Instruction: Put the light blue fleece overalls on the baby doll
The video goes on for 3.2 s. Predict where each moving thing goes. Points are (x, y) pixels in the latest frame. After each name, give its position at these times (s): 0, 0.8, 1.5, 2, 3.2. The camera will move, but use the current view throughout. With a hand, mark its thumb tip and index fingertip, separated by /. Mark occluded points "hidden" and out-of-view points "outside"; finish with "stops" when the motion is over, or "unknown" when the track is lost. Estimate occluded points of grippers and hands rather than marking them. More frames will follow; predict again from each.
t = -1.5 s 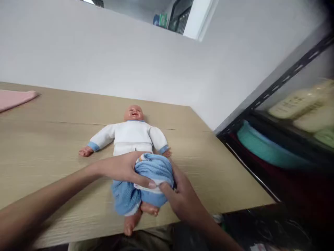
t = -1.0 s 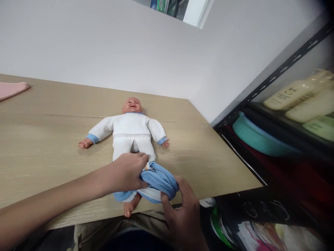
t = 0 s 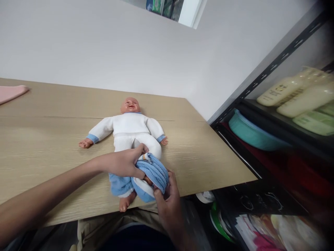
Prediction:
light blue fleece overalls: (146, 178) (145, 170) (145, 168) (137, 159) (131, 145)
left hand: (143, 176)/(147, 158) (140, 174)/(148, 156) (149, 174)/(144, 165) (119, 153)/(122, 146) (115, 127)/(112, 130)
right hand: (154, 185)/(157, 169) (150, 182)/(160, 165) (160, 169)/(157, 160) (149, 139)/(150, 139) (149, 126)/(146, 125)

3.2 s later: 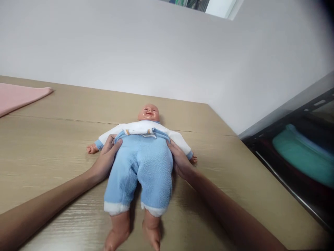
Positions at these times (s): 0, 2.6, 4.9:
left hand: (123, 139)/(121, 141) (121, 146)/(119, 148) (119, 135)/(119, 135)
right hand: (164, 140)/(160, 137) (163, 154)/(161, 148) (171, 142)/(169, 143)

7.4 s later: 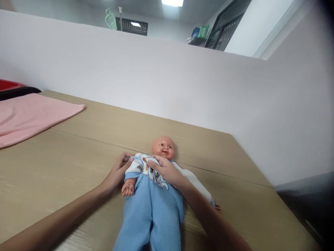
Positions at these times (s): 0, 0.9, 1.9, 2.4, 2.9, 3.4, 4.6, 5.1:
light blue fleece overalls: (154, 199) (157, 198) (157, 198) (157, 207) (155, 208) (154, 204) (152, 204) (152, 203)
left hand: (134, 157)/(133, 160) (147, 155)/(146, 155) (141, 166)/(144, 159) (172, 175)/(174, 169) (186, 187)/(190, 187) (188, 183)/(188, 182) (176, 171)/(172, 168) (171, 164)/(168, 163)
right hand: (146, 161)/(145, 164) (153, 158)/(151, 161) (166, 164)/(167, 165) (204, 206)/(205, 191) (191, 181)/(196, 170) (184, 185)/(179, 176) (185, 175)/(184, 176) (176, 165)/(176, 170)

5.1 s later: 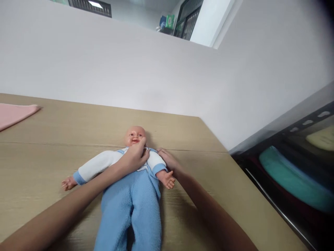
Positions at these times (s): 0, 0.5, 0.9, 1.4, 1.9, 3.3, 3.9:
light blue fleece overalls: (133, 190) (132, 187) (133, 190) (131, 191) (133, 199) (134, 192) (133, 188)
left hand: (148, 150)/(145, 150) (147, 150)/(146, 149) (140, 151)/(146, 149) (147, 152)/(147, 150) (141, 171)/(143, 166) (115, 173)/(117, 173) (107, 170)/(113, 160)

